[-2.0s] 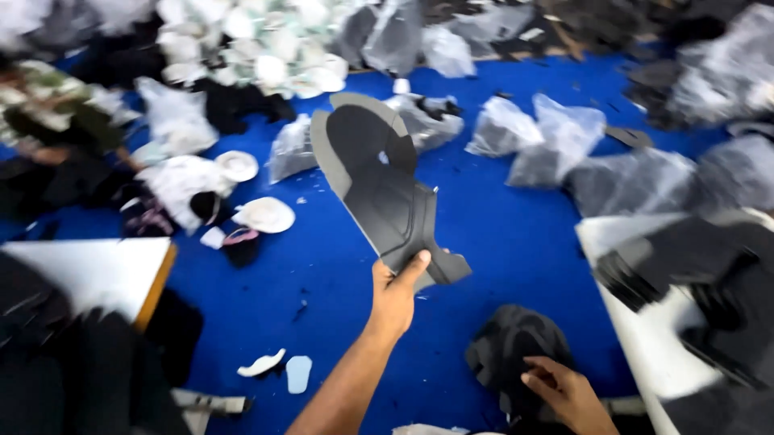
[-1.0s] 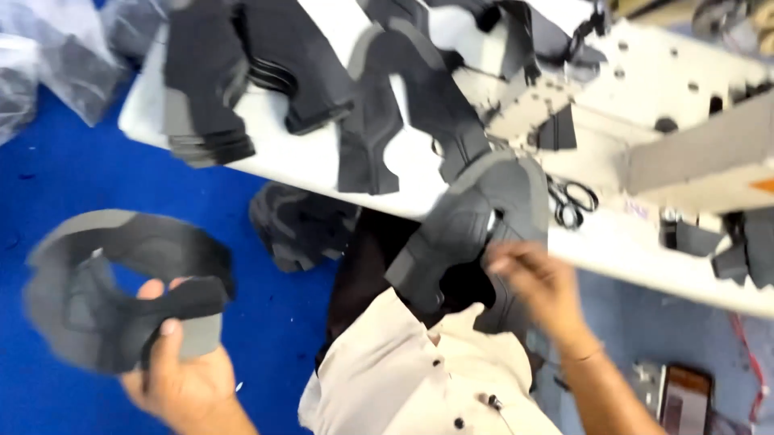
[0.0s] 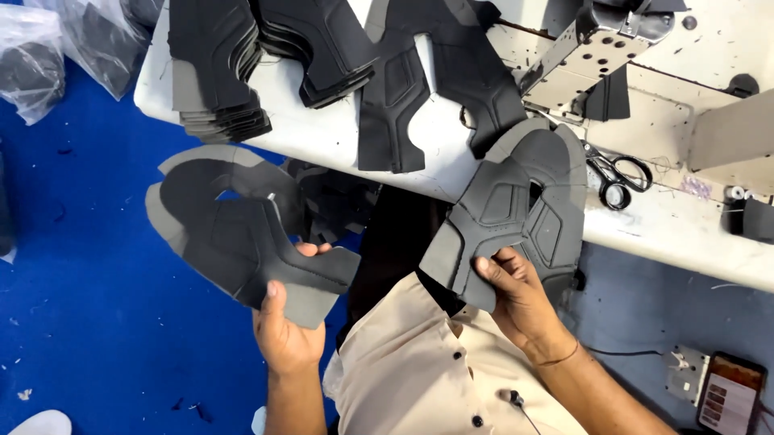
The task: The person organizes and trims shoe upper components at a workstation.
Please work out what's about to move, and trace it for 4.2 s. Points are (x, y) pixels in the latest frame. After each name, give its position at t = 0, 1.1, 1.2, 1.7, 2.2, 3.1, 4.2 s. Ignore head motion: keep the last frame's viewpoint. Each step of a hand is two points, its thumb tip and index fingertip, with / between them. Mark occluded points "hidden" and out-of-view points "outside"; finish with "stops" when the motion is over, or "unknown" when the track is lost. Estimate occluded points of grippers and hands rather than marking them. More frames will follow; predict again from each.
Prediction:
black and grey shoe upper: (242, 236) (278, 228) (274, 228) (272, 230) (355, 241) (319, 257) hidden
black and grey shoe upper: (514, 217) (519, 221) (515, 220) (517, 216) (466, 251) (551, 204) (543, 224)
left hand: (269, 285)/(292, 248) (309, 281)/(315, 239) (312, 281)/(318, 241) (332, 288)/(324, 241) (412, 317)/(402, 285) (395, 258)/(437, 226) unknown
right hand: (483, 262)/(476, 254) (467, 313)/(482, 270) (472, 315)/(487, 274) (497, 309)/(504, 281) (486, 354)/(492, 307) (592, 238)/(565, 159) (553, 245)/(580, 166)

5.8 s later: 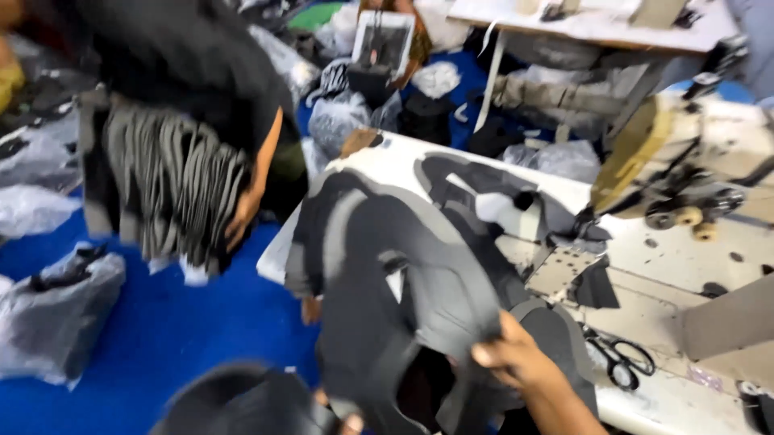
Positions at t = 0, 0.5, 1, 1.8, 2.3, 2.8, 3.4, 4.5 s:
black and grey shoe upper: hidden outside (390, 368) (396, 376) (405, 388) (397, 388) (401, 390) (399, 396)
black and grey shoe upper: (399, 302) (371, 219) stops
black and grey shoe upper: (559, 356) (522, 378) (527, 389) (557, 352) (566, 365) (565, 366) (564, 363) (570, 360)
right hand: (479, 355)/(456, 305) (527, 331)/(536, 316) outside (573, 363)/(567, 324) (573, 388)/(589, 349) (572, 388)/(589, 350) (574, 388)/(587, 348) (577, 374)/(584, 333)

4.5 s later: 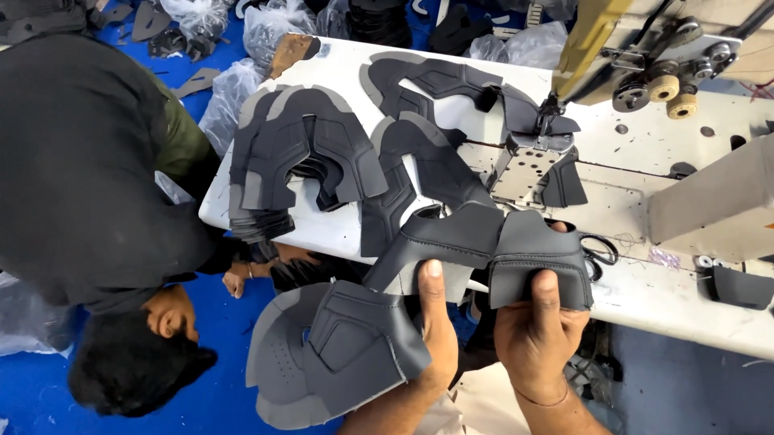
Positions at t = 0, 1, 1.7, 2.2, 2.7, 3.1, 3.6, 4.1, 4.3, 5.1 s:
black and grey shoe upper: (363, 326) (149, 392) (230, 339) (272, 305) (280, 312) (275, 314) (292, 316) (292, 318) (308, 309) (331, 310)
black and grey shoe upper: (538, 263) (283, 159) stops
left hand: (437, 268)/(428, 259) (223, 350)/(199, 325) (289, 331)/(270, 309) (318, 313)/(302, 285) (339, 323)/(316, 285) (348, 350)/(311, 297) (331, 343)/(311, 290) (344, 341)/(299, 307) (332, 346)/(242, 333) (393, 351)/(352, 312)
right hand: (548, 276)/(555, 232) (362, 161)/(356, 131) (430, 193)/(425, 176) unknown

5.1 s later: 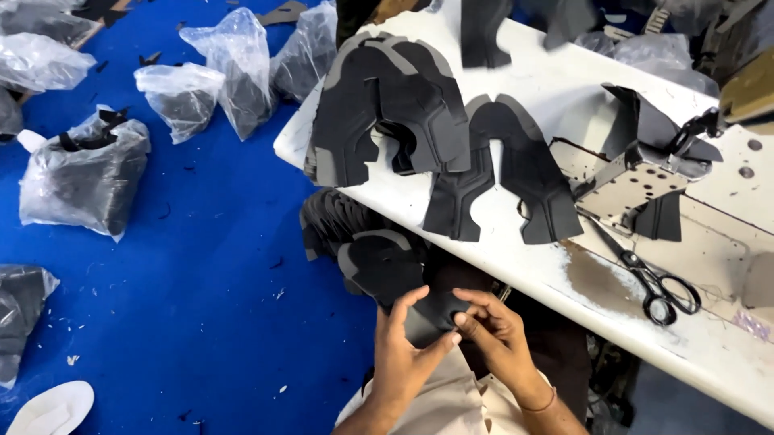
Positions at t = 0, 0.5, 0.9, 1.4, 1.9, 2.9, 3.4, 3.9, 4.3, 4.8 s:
black and grey shoe upper: (399, 280) (409, 281) (408, 282) (411, 285) (400, 285) (404, 280) (396, 275) (418, 256) (423, 252) (424, 250)
black scissors: (643, 272) (643, 272) (643, 272) (643, 272) (643, 272) (643, 272) (643, 272) (620, 286) (512, 362) (492, 358)
left hand: (456, 338)/(424, 289) (454, 334)/(434, 293) (449, 334)/(436, 301) (444, 341)/(433, 306) (444, 330)/(432, 303) (449, 332)/(441, 310) (433, 325)/(426, 317) (448, 285)/(444, 282) (458, 270)/(457, 270) (457, 270)/(456, 267)
right hand: (459, 320)/(456, 293) (462, 318)/(458, 294) (456, 323)/(451, 297) (455, 330)/(450, 305) (458, 326)/(453, 296) (462, 328)/(458, 297) (602, 308)/(608, 279) (635, 324)/(643, 312) (546, 409)/(501, 416) (524, 405)/(489, 420)

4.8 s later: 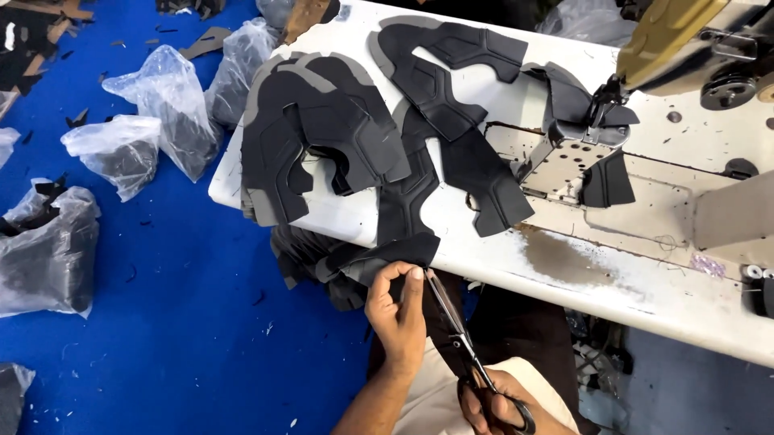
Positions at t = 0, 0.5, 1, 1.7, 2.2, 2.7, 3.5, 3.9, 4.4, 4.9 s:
black and grey shoe upper: (381, 260) (382, 258) (376, 267) hidden hidden (358, 333) (356, 325) (365, 320) (429, 297) (455, 199)
black scissors: (469, 353) (474, 348) (471, 352) (429, 286) (417, 305) (404, 322) (402, 338) (458, 304) (676, 316) (561, 332)
right hand: (505, 395)/(479, 413) (521, 376)/(489, 403) (486, 401)/(498, 409) (396, 332)/(414, 324) unknown

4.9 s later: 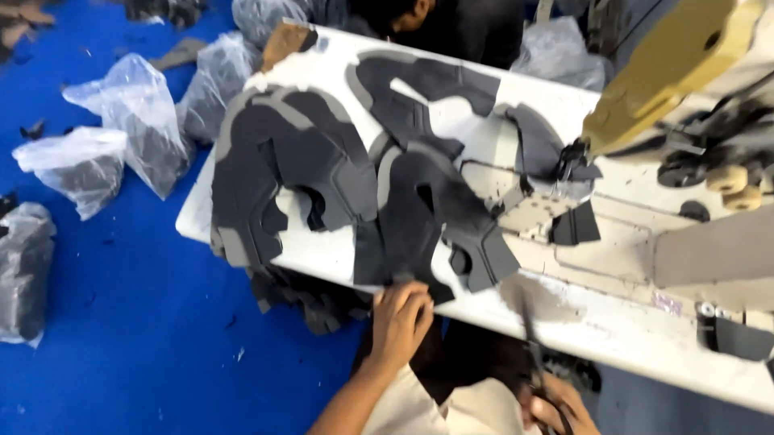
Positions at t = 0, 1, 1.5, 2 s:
black scissors: (536, 356) (476, 362) (474, 363) (479, 358)
left hand: (428, 308)/(424, 303) (440, 294)/(436, 291) (437, 291)/(432, 287) (446, 290)/(444, 285)
right hand: (535, 394)/(526, 401) (476, 391)/(482, 408) (478, 390)/(479, 409) (484, 376)/(479, 400)

